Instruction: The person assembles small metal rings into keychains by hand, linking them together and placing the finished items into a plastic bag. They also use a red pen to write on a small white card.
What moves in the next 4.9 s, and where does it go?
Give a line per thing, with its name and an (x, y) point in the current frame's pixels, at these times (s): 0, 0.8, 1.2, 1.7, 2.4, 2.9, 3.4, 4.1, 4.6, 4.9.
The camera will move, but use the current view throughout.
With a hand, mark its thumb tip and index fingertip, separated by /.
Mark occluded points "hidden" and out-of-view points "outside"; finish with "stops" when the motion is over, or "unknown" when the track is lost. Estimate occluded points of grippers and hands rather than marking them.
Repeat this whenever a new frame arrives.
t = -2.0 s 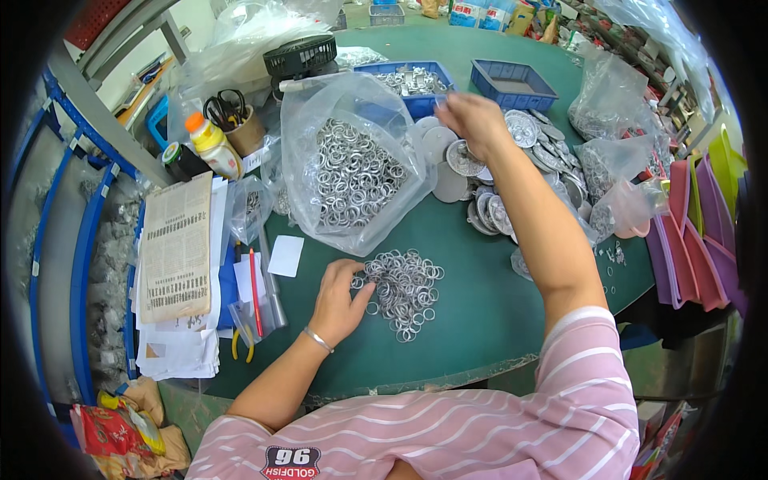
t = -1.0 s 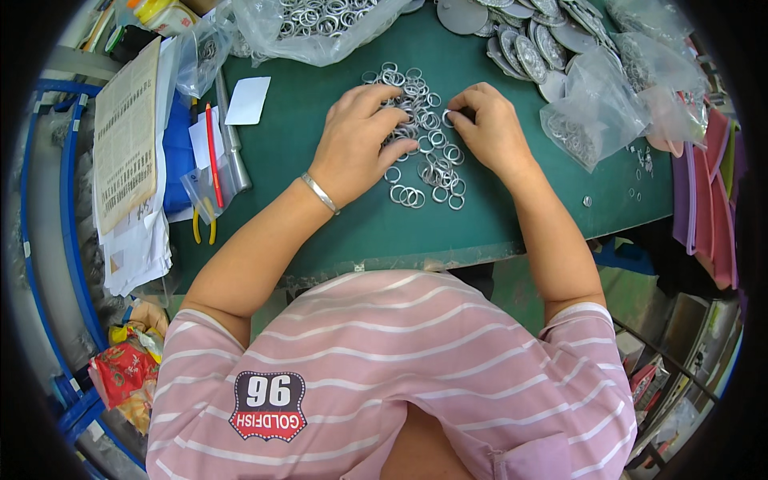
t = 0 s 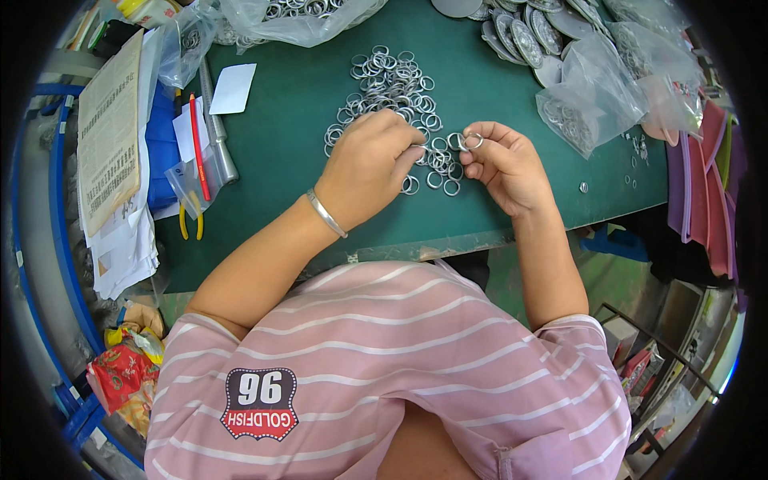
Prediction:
small bunch of metal rings: hidden (439, 208) (417, 206) (385, 157) (410, 189) hidden hidden hidden hidden hidden
handful of metal rings: hidden hidden hidden hidden hidden hidden hidden (372, 133) (396, 165) (402, 185)
left hand: (417, 152)/(419, 142) (433, 219)/(431, 206) (422, 219)/(415, 213) (417, 169)/(410, 157) (416, 164)/(431, 165) outside (433, 150)/(437, 142) (389, 98)/(400, 121) (416, 133)/(419, 149) (415, 147)/(438, 173)
right hand: (469, 136)/(463, 130) (452, 210)/(437, 187) (444, 209)/(433, 188) (450, 164)/(446, 153) (443, 172)/(435, 157) (496, 152)/(489, 143) (465, 141)/(463, 131) (454, 159)/(455, 150) (466, 172)/(466, 161) (461, 175)/(463, 163)

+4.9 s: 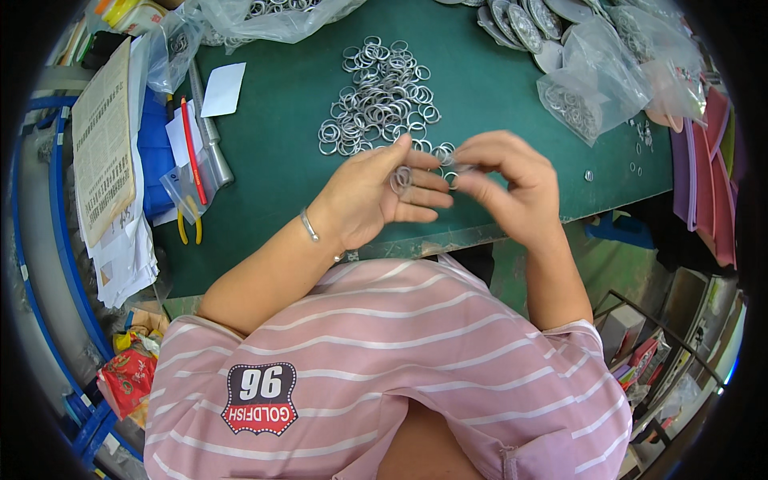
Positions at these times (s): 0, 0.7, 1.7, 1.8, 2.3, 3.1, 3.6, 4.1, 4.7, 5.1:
handful of metal rings: (401, 180) (398, 194) hidden hidden (382, 155) (371, 201) (362, 223) stops
left hand: (413, 140)/(438, 165) (412, 161)/(432, 182) (423, 194)/(422, 207) (411, 180)/(407, 179) (408, 162)/(408, 162) (387, 163)/(388, 181) (373, 177)/(392, 202) (380, 187)/(401, 211) (375, 188)/(394, 208) (373, 186)/(390, 210)
right hand: (462, 167)/(463, 154) (458, 156)/(446, 146) (443, 168)/(442, 158) (440, 170)/(440, 158) (445, 144)/(437, 131) (439, 159)/(436, 152) (424, 205)/(420, 198) (422, 179)/(417, 170) (421, 184)/(419, 177) (392, 183)/(395, 164)

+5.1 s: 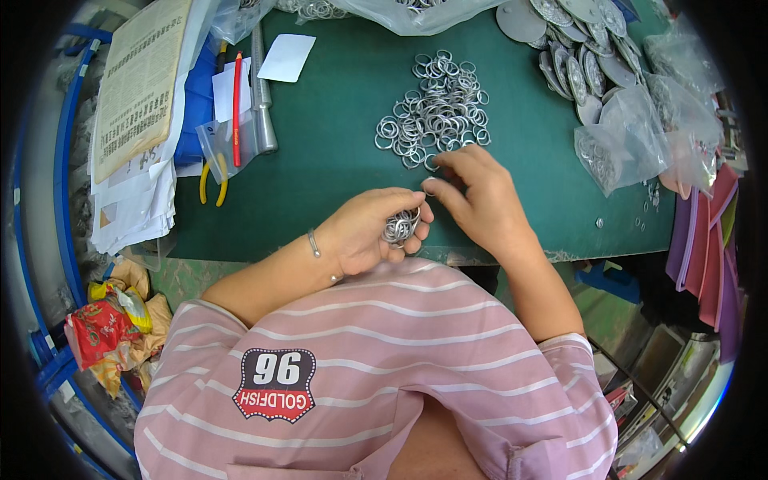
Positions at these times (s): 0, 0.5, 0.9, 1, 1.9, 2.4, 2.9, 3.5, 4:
pile of metal rings: (436, 110) (436, 110) (436, 110) (436, 110) (436, 110) (444, 124) (434, 150) stops
handful of metal rings: (401, 226) (398, 225) (417, 219) (428, 185) hidden hidden hidden hidden hidden
handful of metal rings: hidden hidden hidden hidden hidden hidden hidden (455, 201) (441, 206)
left hand: (415, 188)/(426, 214) (414, 190)/(422, 212) (438, 179)/(441, 211) (453, 128)/(454, 169) (364, 69)/(368, 57) (455, 89)/(458, 77) (452, 177)/(459, 174) (464, 159)/(484, 195) (459, 180)/(465, 203)
right hand: (433, 190)/(439, 173) (472, 196)/(477, 189) (481, 144)/(484, 132) (486, 139)/(490, 126) outside (467, 84)/(465, 70) (515, 137)/(511, 126) (502, 159)/(491, 147) (496, 126)/(496, 115)

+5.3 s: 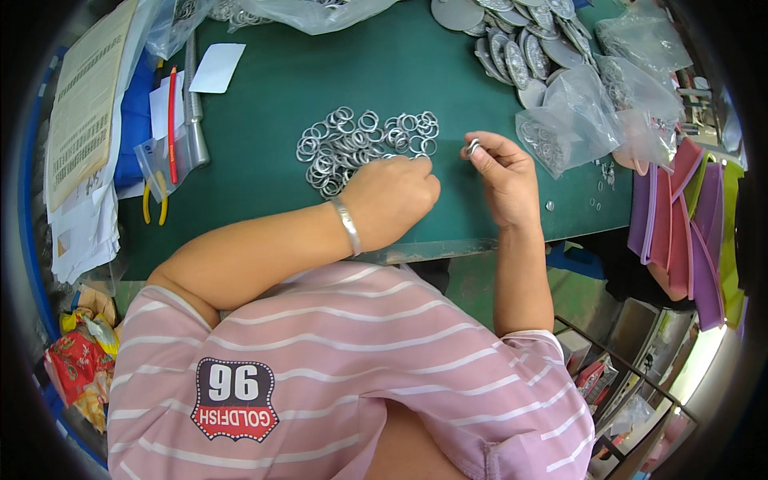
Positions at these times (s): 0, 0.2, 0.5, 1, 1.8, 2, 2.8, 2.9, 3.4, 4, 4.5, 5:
handful of metal rings: (411, 207) (416, 208) (413, 231) (402, 230) (404, 223) (400, 226) (406, 215) (404, 218) (402, 214) (399, 219) stops
silver metal ring: (472, 148) (474, 155) (469, 168) (464, 145) hidden hidden hidden hidden hidden hidden hidden hidden
left hand: (419, 202)/(416, 196) (437, 223)/(433, 222) (416, 198)/(427, 220) (420, 204)/(428, 227) (416, 191)/(430, 216) (418, 203)/(430, 218) (413, 182)/(434, 208) (414, 185)/(433, 212) (411, 185)/(428, 207) (411, 192)/(431, 210) stops
right hand: (469, 151)/(465, 136) (472, 157)/(466, 143) (471, 165)/(465, 155) (461, 152)/(465, 141) (428, 157)/(434, 154) (437, 142)/(441, 133) (435, 141)/(432, 128) (435, 129)/(436, 117) (439, 131)/(439, 117) (446, 124)/(442, 115) (448, 122)/(444, 115) (422, 152)/(415, 141)

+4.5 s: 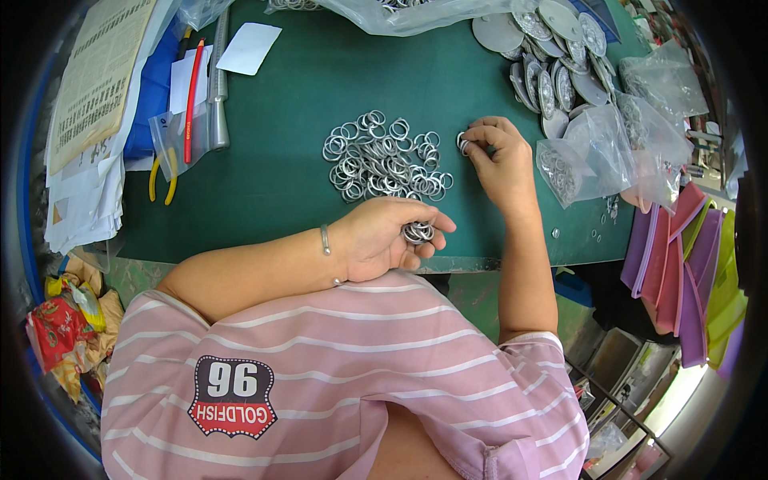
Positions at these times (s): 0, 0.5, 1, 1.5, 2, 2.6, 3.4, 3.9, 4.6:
pile of metal rings: (382, 158) (382, 158) (382, 158) (382, 158) (382, 158) (382, 158) (398, 111) (393, 118) (393, 118)
left hand: (431, 208)/(447, 230) (431, 206)/(447, 231) (425, 197)/(440, 222) (429, 205)/(441, 228) (432, 201)/(443, 223) outside (408, 142)/(427, 119) (419, 185)/(429, 179) (425, 204)/(438, 237)
right hand: (473, 140)/(471, 133) (445, 167)/(440, 155) (449, 170)/(440, 153) (455, 158)/(454, 149) (445, 158)/(443, 137) outside (492, 180)/(492, 170) (458, 189)/(468, 176) (456, 199)/(460, 191)

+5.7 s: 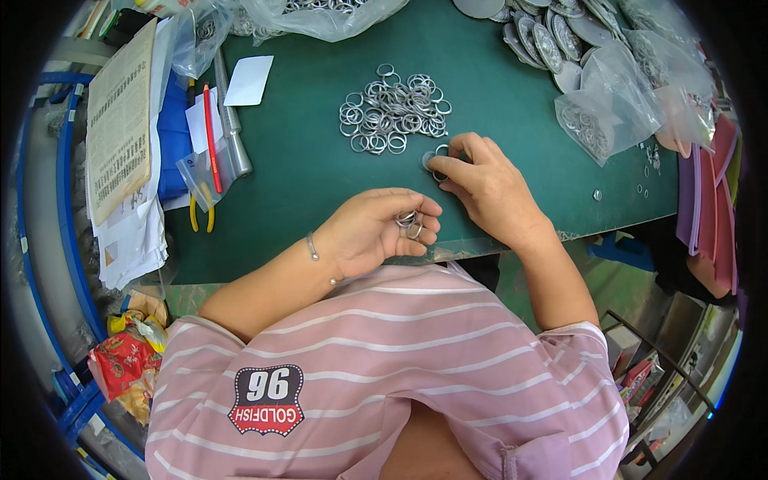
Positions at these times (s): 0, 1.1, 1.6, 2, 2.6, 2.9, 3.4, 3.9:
small bunch of metal rings: (409, 223) (422, 210) hidden hidden hidden hidden hidden hidden
small bunch of metal rings: hidden hidden hidden hidden (449, 194) (425, 208) (426, 206) (430, 215)
left hand: (415, 193)/(435, 210) (420, 171)/(450, 195) outside outside (430, 171)/(455, 192) (433, 181)/(446, 202) (433, 181)/(445, 202) (435, 182)/(455, 204)
right hand: (451, 183)/(444, 164) (458, 180)/(450, 166) (439, 138)/(441, 123) (457, 139)/(453, 130) (471, 166)/(461, 157) (449, 151)/(453, 132) (486, 146)/(476, 140) (471, 133)/(468, 120)

